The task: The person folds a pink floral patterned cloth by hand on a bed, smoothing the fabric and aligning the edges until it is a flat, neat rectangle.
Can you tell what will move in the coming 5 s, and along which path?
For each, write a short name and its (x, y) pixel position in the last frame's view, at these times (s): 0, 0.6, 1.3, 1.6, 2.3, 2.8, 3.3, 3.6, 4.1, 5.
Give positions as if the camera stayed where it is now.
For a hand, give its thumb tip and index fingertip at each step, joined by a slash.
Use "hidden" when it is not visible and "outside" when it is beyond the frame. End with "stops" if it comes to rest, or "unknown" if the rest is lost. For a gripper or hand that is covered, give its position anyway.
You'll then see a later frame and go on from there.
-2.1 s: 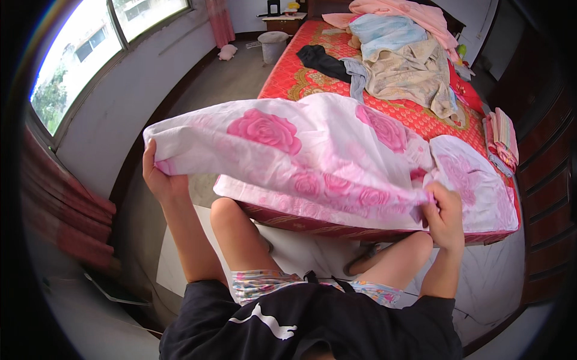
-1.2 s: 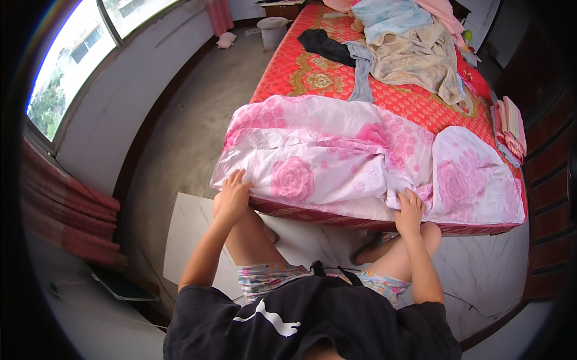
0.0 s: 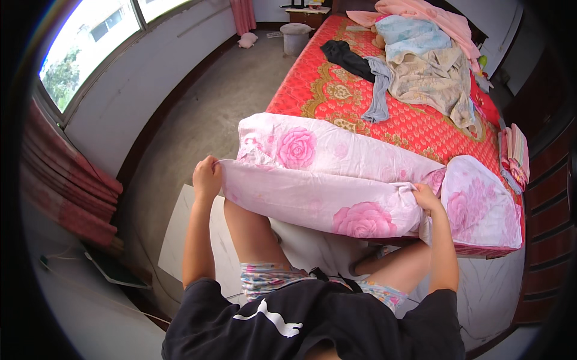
pink floral cloth: (379, 180) (391, 182) (408, 196) (416, 201) (435, 201) (438, 189) (475, 214) (480, 213) (477, 216) (489, 217)
left hand: (215, 164)/(215, 165) (279, 156)/(273, 137) (327, 198)/(326, 181) (320, 196)/(322, 179) (377, 207)/(376, 195) (441, 162)/(435, 159) (461, 254)/(470, 246) (472, 243)/(478, 236) (468, 223)/(470, 209) (483, 214)/(479, 209)
right hand: (405, 193)/(402, 192) (416, 186)/(423, 174) (407, 220)/(409, 220) (401, 217)/(405, 215) (398, 210)/(399, 207) (481, 221)/(480, 219) (502, 205)/(505, 203) (501, 200)/(500, 200) (505, 210)/(505, 210) (507, 225)/(507, 224)

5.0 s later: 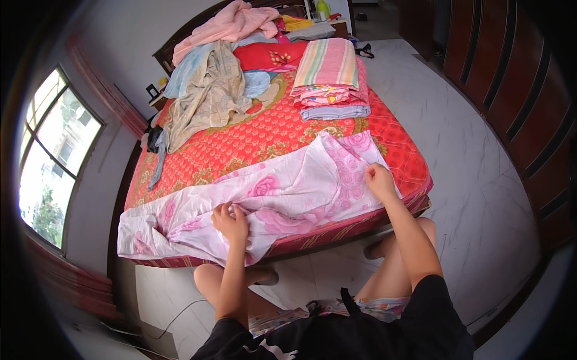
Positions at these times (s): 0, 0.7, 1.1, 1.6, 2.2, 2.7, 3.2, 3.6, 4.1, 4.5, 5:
pink floral cloth: (257, 202) (284, 178) (290, 185) (261, 203) (258, 208) (262, 207) (261, 193) (260, 200) (257, 201) (274, 198) (272, 192)
left hand: (240, 206)/(234, 203) (351, 116)/(350, 111) (338, 182)/(333, 165) (308, 214)/(303, 208) (370, 199)/(368, 179) (290, 246)/(270, 219) (229, 152)/(228, 141) (305, 223)/(296, 208) (273, 213)/(273, 211) (303, 214)/(302, 211) (349, 138)/(339, 137)
right hand: (365, 174)/(367, 172) (378, 179)/(381, 181) (381, 169)/(385, 170) (341, 177)/(330, 160) (377, 164)/(373, 163) (371, 185)/(357, 178) (378, 176)/(376, 171) (374, 177)/(368, 166) (401, 143)/(397, 141) (383, 169)/(384, 166) (365, 171)/(362, 169)

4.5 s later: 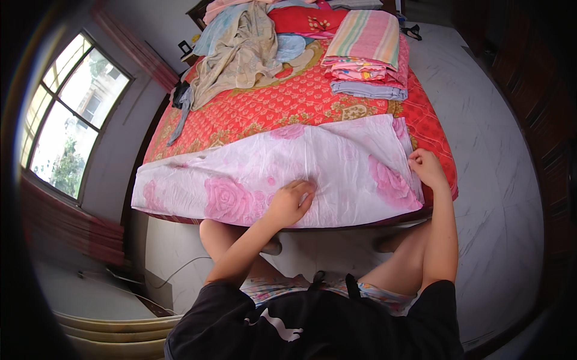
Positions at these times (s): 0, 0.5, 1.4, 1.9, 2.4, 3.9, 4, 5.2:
pink floral cloth: (284, 174) (285, 165) (301, 164) (291, 167) (283, 182) (281, 181) (279, 180) (279, 175)
left hand: (311, 197)/(311, 194) (379, 121)/(369, 117) (386, 123)/(387, 114) (300, 181)/(302, 177) (284, 158)/(280, 144) (271, 151)/(270, 150) (271, 148)/(271, 147) (289, 203)/(286, 201)
right hand: (409, 164)/(411, 160) (389, 161)/(386, 158) (420, 183)/(423, 178) (387, 157)/(386, 153) (365, 179)/(371, 170) (396, 136)/(403, 134) (397, 135)/(403, 135) (348, 189)/(349, 182)

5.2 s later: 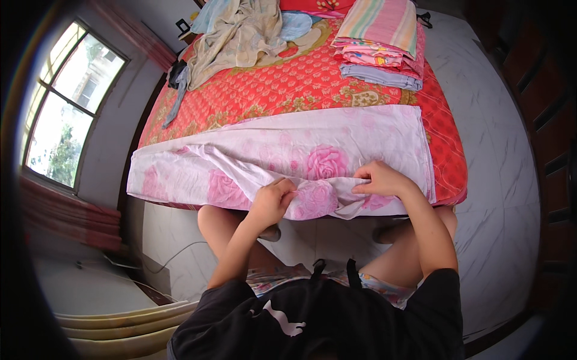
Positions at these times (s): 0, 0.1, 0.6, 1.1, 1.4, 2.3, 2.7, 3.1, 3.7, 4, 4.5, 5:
pink floral cloth: (284, 164) (285, 163) (292, 161) (293, 159) (295, 165) (318, 137) (322, 138) (314, 150) (300, 153) (283, 155) (270, 157) (288, 155)
left hand: (294, 195)/(291, 193) (284, 187)/(282, 186) (296, 180)/(292, 167) (231, 135)/(232, 128) (292, 143)/(285, 128) (324, 39)/(324, 33) (388, 149)/(394, 118) (383, 181)/(392, 156) (381, 164)/(383, 143) (368, 183)/(368, 160) (283, 197)/(286, 183) (317, 209)/(316, 199)
right hand: (357, 182)/(359, 175) (358, 185)/(361, 184) (361, 171)/(364, 162) (412, 138)/(412, 149) (406, 154)/(412, 156) (427, 127)/(425, 133) (418, 113)/(419, 116) (420, 128)/(421, 133) (412, 147)/(420, 146) (435, 163)/(437, 153) (449, 170)/(450, 164) (430, 201)/(439, 191)

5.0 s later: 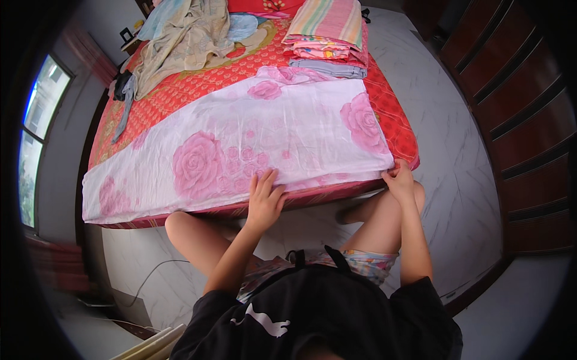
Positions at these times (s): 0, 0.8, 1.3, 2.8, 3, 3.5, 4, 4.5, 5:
pink floral cloth: (248, 148) (251, 147) (250, 150) (220, 145) (224, 156) (225, 162) (212, 143) (222, 162) (219, 158)
left hand: (285, 196)/(283, 186) (281, 179)/(278, 170) (294, 185)/(294, 166) (276, 159)/(272, 144) (228, 166)/(224, 159) (219, 173)/(221, 167) (150, 119)/(145, 112) (183, 169)/(181, 169) (156, 173)/(156, 177)
right hand: (388, 172)/(394, 162) (403, 160)/(407, 153) (397, 150)/(400, 141) (368, 57)/(368, 51) (386, 144)/(387, 140) (389, 145)/(393, 144) (392, 93)/(398, 100) (380, 140)/(385, 143) (385, 138)/(390, 136)

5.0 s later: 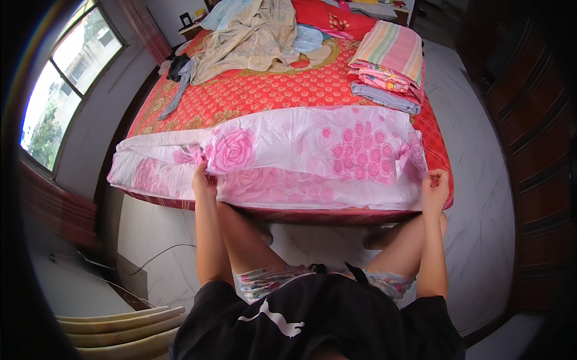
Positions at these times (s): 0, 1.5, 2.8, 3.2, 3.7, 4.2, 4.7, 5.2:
pink floral cloth: (275, 160) (294, 162) (279, 167) (254, 171) (235, 169) (226, 163) (211, 168) (214, 166)
left hand: (203, 159)/(202, 162) (322, 188)/(318, 167) (335, 196)/(332, 174) (268, 180)/(263, 168) (223, 175)/(221, 163) (208, 172)/(212, 164) (206, 160)/(208, 156) (211, 162)/(212, 158)
right hand: (427, 174)/(431, 173) (409, 129)/(413, 132) (367, 185)/(373, 173) (370, 184)/(376, 171) (276, 177)/(276, 166) (250, 174)/(254, 169) (236, 142)/(234, 137) (253, 124)/(255, 123)

